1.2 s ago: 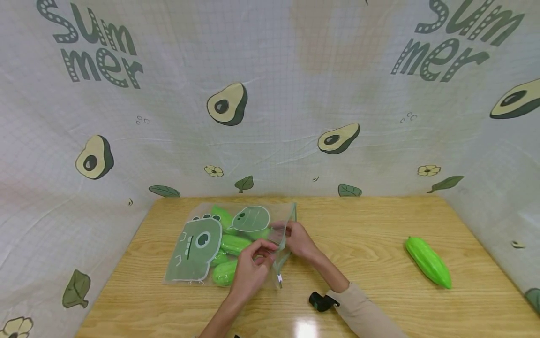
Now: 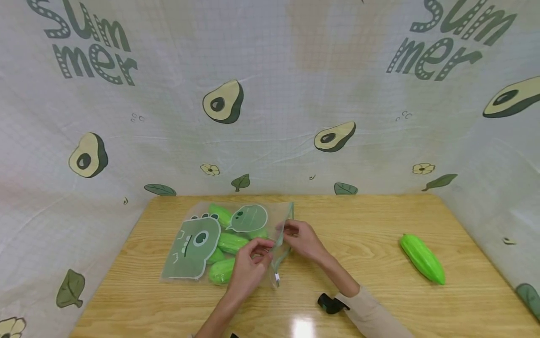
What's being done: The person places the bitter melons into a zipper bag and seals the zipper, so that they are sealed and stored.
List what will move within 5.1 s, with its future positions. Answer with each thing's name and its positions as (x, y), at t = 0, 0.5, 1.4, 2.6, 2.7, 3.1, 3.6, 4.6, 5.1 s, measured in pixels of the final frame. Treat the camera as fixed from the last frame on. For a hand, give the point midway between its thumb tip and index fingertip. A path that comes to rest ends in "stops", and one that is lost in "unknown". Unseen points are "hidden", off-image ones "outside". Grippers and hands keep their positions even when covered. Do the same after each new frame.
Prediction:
right hand: (280, 235) (284, 235) (299, 238) (319, 243) (321, 243) (330, 244) (342, 245) (367, 247) (381, 248)

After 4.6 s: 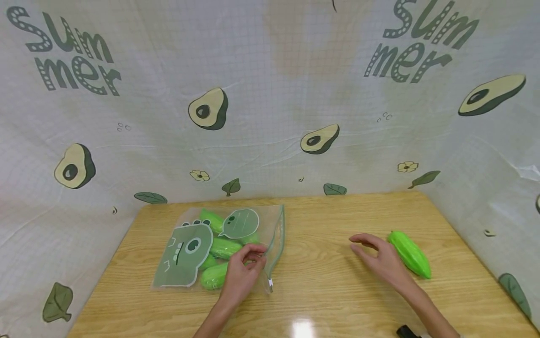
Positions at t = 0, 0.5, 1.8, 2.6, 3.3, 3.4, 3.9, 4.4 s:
right hand: (354, 245) (368, 245) (409, 252) (420, 263) (424, 263) (424, 262) (424, 260) (419, 256)

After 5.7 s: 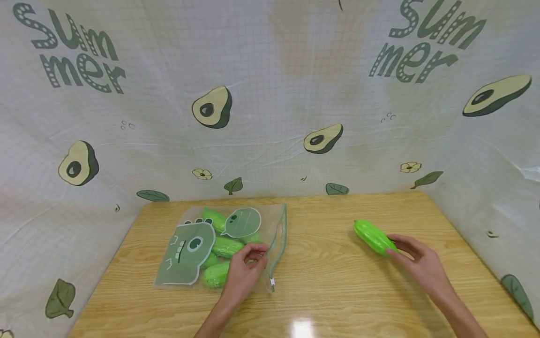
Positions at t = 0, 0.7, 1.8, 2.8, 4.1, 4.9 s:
green bitter melon: (376, 238) (359, 235) (333, 230) (313, 230) (291, 231) (280, 230)
right hand: (393, 246) (374, 240) (348, 237) (326, 236) (301, 236) (290, 234)

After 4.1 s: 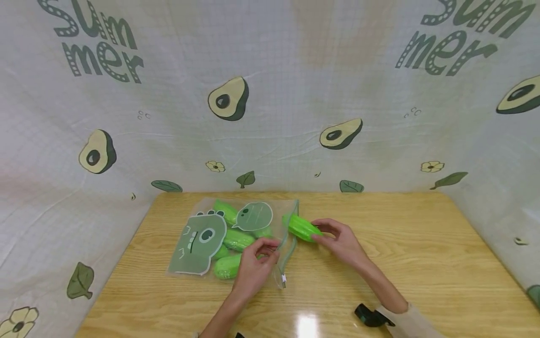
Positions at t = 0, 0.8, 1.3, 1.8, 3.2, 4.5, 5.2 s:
green bitter melon: (304, 228) (292, 226) (286, 224) (279, 222) (271, 226) (271, 231) (271, 231)
right hand: (314, 233) (302, 231) (296, 230) (291, 230) (286, 235) (288, 235) (296, 239)

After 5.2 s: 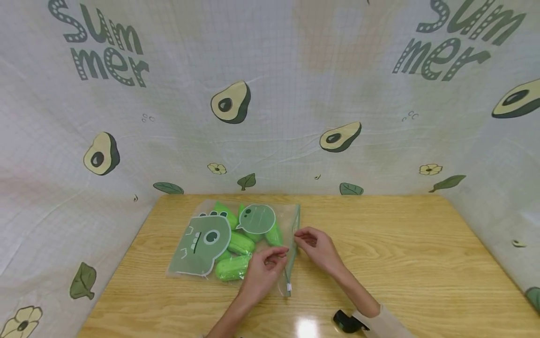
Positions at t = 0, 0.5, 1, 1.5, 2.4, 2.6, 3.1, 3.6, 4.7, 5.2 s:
left hand: (290, 259) (290, 267) (287, 274) (286, 286) (294, 309) (295, 311) (296, 310) (298, 310) (298, 306) (299, 306)
right hand: (297, 240) (302, 246) (304, 252) (306, 260) (298, 278) (296, 281) (291, 291) (290, 298) (291, 295) (293, 289)

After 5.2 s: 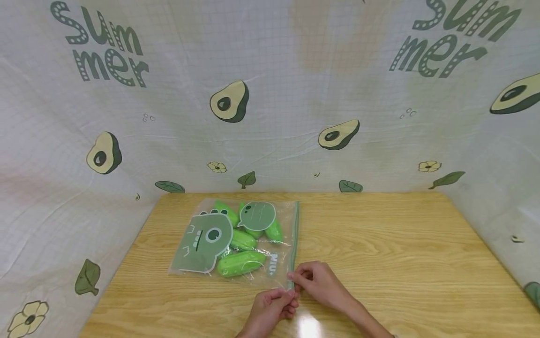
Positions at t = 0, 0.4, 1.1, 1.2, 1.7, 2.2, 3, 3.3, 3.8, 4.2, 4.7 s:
right hand: (292, 285) (293, 279) (294, 268) (294, 267) (295, 260) (295, 253) (295, 244) (295, 241) (295, 238) (296, 235) (296, 231)

